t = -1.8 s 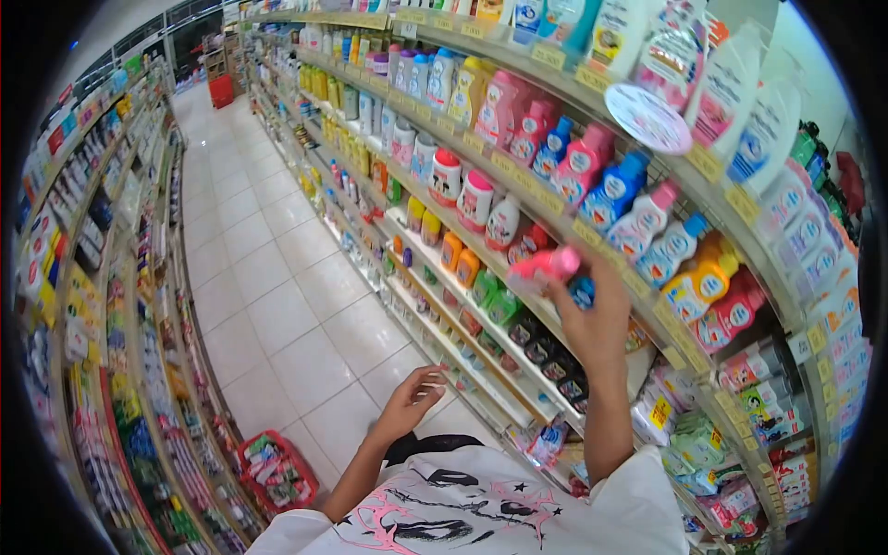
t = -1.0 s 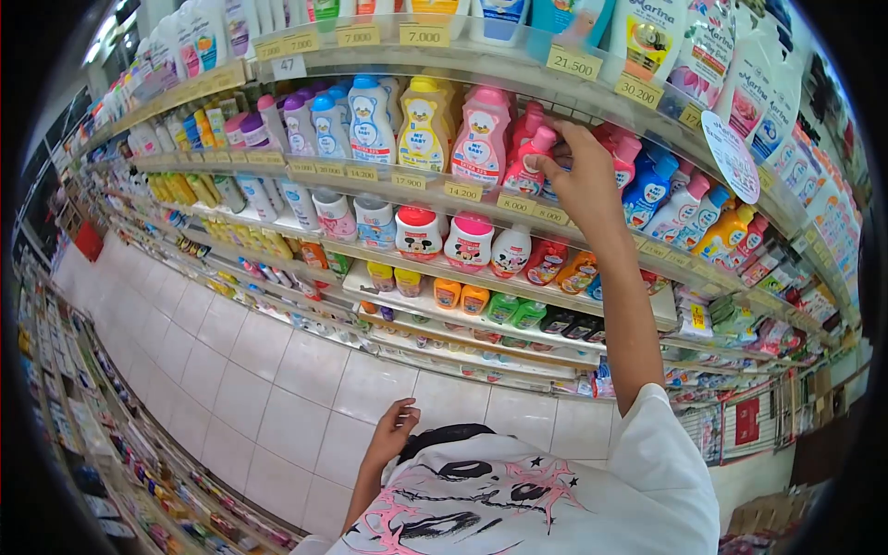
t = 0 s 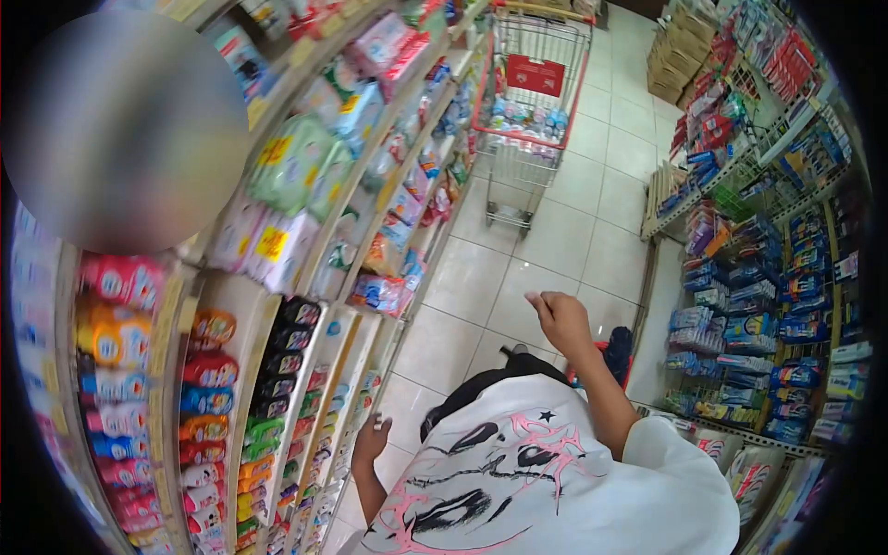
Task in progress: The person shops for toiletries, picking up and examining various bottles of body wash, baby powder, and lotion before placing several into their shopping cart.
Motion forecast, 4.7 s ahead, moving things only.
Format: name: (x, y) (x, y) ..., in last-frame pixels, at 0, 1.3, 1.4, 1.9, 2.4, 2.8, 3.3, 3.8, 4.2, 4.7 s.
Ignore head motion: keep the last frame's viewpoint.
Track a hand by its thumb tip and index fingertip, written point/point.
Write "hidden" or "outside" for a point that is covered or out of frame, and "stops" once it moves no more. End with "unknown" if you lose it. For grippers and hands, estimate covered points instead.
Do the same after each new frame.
grey-capped bottle with blue pony label: hidden hidden hidden hidden hidden hidden hidden (497, 123) (502, 78) (508, 9)
red-trimmed wire shopping cart: (527, 111) (505, 35) (507, 31) (519, 49) (515, 39) (519, 39) (523, 42) (522, 58) (518, 63) (529, 44)
left hand: (391, 423)/(381, 417) (503, 136)/(473, 132) (502, 137)/(471, 134) (503, 153)/(468, 153) (502, 146)/(467, 147) (503, 145)/(468, 143) (502, 145)/(469, 140) (504, 137)/(481, 145) (508, 149)/(475, 148) (508, 145)/(489, 146)
right hand: (527, 302)/(541, 314) (489, 140)/(496, 147) (495, 131)/(498, 136) outside outside outside outside (508, 126)/(509, 129) (485, 139)/(500, 149) (513, 9)/(509, 7)

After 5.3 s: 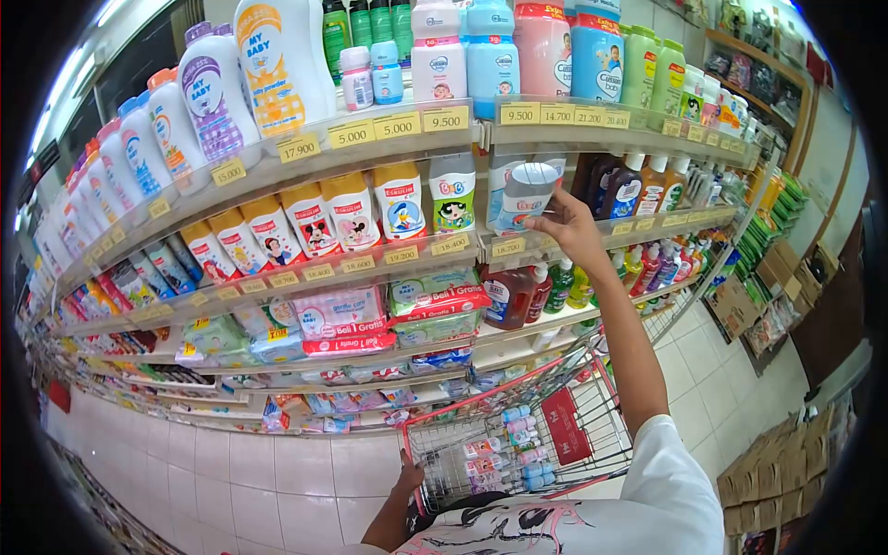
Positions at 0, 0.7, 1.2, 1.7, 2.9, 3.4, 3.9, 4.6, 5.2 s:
grey-capped bottle with pink cartoon label: hidden hidden (481, 441) (484, 454) (571, 192) (563, 190) stops
grey-capped bottle with pink cartoon label: hidden hidden hidden hidden hidden hidden hidden (483, 470) (548, 395)
left hand: (423, 466)/(400, 449) (421, 469)/(407, 457) (426, 464)/(413, 456) (427, 465)/(418, 457) (424, 472)/(417, 469) stops
right hand: (529, 223)/(530, 194) (538, 226)/(541, 208) (488, 435)/(488, 433) (488, 440)/(492, 447) (571, 209)/(580, 181) (568, 198)/(578, 180) (576, 214)/(586, 197) (488, 463)/(490, 470) (549, 405)/(556, 389)

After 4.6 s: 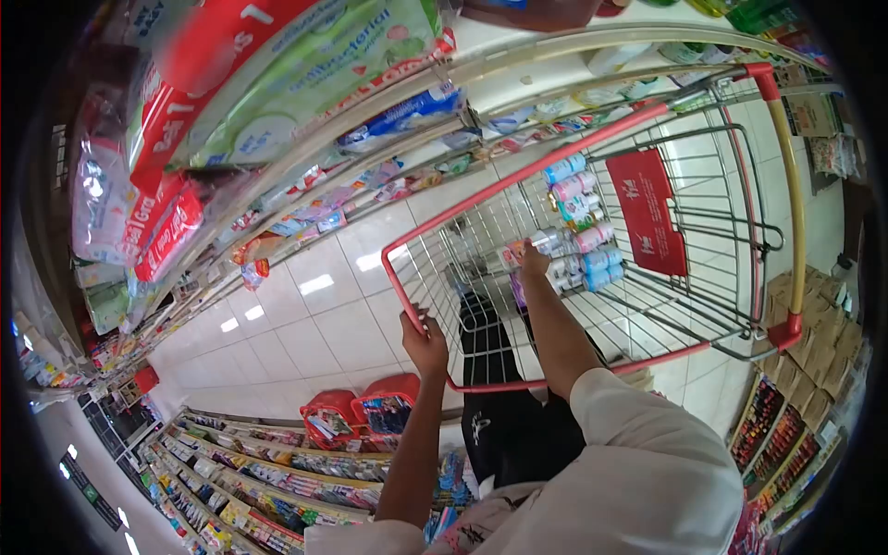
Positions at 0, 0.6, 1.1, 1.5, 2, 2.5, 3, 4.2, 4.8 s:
grey-capped bottle with pink cartoon label: (519, 253) (627, 210) hidden hidden hidden hidden hidden hidden hidden
white and purple Caladine bottle: hidden hidden hidden hidden hidden hidden hidden (547, 266) (655, 308)
red-trimmed wire shopping cart: (583, 243) (612, 243) (607, 244) (601, 243) (602, 246) (600, 247) (605, 252) (613, 241) (658, 196)
left hand: (426, 318)/(418, 307) (428, 328)/(420, 321) (428, 324)/(418, 319) (430, 324)/(425, 321) (429, 328)/(426, 323) (429, 329)/(427, 322) (430, 333)/(428, 322) (457, 332)/(449, 318) (516, 278)/(480, 251)
right hand: (525, 243)/(528, 251) (661, 264)/(679, 220) unknown

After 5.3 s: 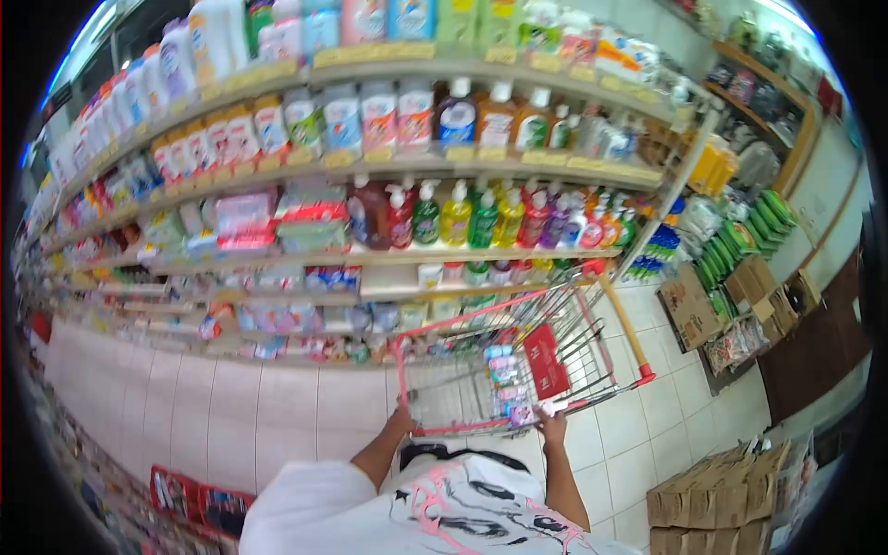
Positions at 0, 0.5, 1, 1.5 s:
white and purple Caladine bottle: (530, 413) (552, 408) (558, 399) (523, 424)
left hand: (415, 420)/(403, 395) (433, 424)/(420, 404) (441, 428)/(426, 408) (424, 410)/(430, 411)
right hand: (538, 409)/(546, 407) (555, 402)/(562, 400) (574, 389)/(563, 384) (549, 415)/(533, 402)

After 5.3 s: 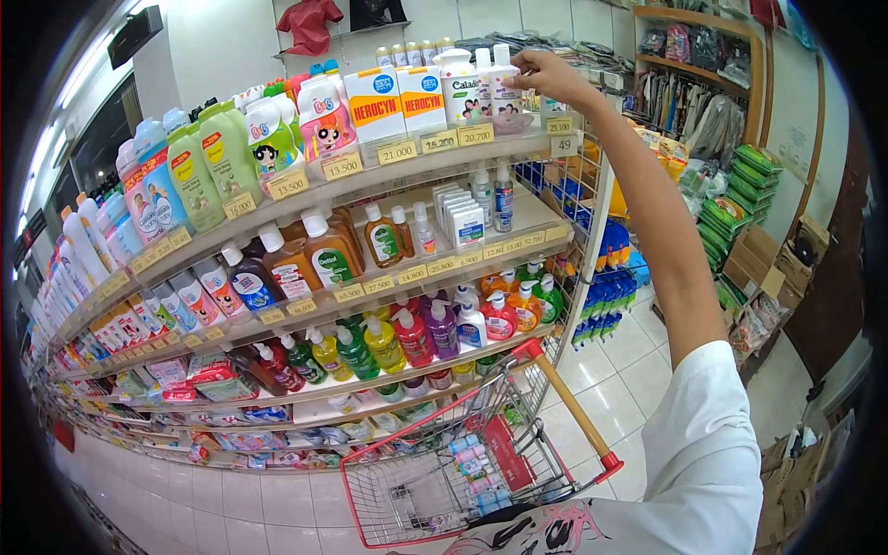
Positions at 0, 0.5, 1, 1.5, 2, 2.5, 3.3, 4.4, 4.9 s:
white and purple Caladine bottle: (444, 522) (444, 522) (444, 522) (445, 520) (447, 517) (457, 519) (546, 300) (538, 71) (530, 84)

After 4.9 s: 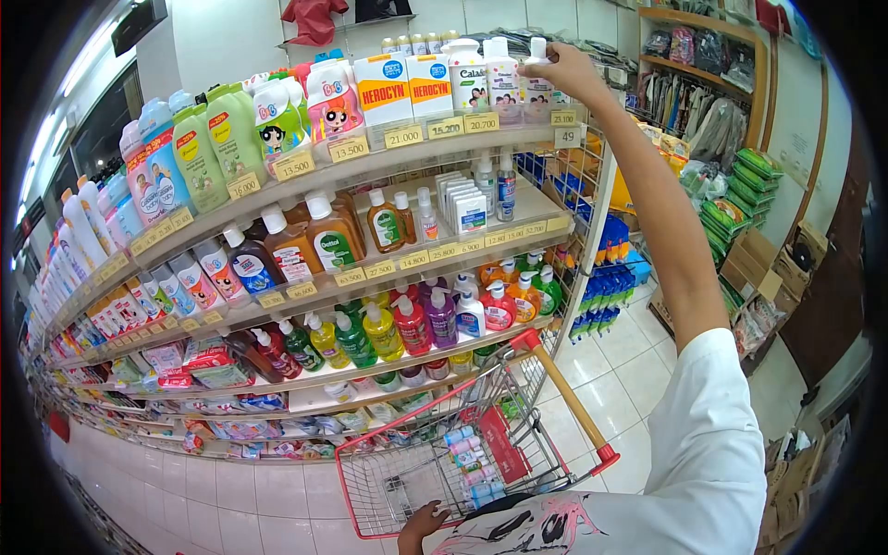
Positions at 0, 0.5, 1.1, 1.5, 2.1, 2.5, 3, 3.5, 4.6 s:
white and purple Caladine bottle: (536, 76) (525, 79) (509, 86) hidden hidden hidden hidden (509, 76) (509, 76)
small pink baby powder bottle: (477, 475) (477, 475) (477, 475) (477, 475) (477, 475) (481, 474) (483, 450) (561, 449) (489, 480)
left hand: (452, 511)/(440, 503) (454, 511)/(442, 503) (455, 513)/(443, 505) (448, 519)/(436, 509) (458, 477)/(455, 478) (481, 482)/(466, 470) (476, 462)/(478, 449) (586, 458)/(579, 454) (508, 493)/(492, 485)
right hand: (522, 73)/(542, 58) (515, 66)/(539, 58) (493, 63)/(508, 54) (528, 101)/(531, 79) (561, 396)/(572, 389) (564, 395)/(570, 401) (565, 413)/(570, 397) (564, 424)/(572, 423) (517, 465)/(518, 461)

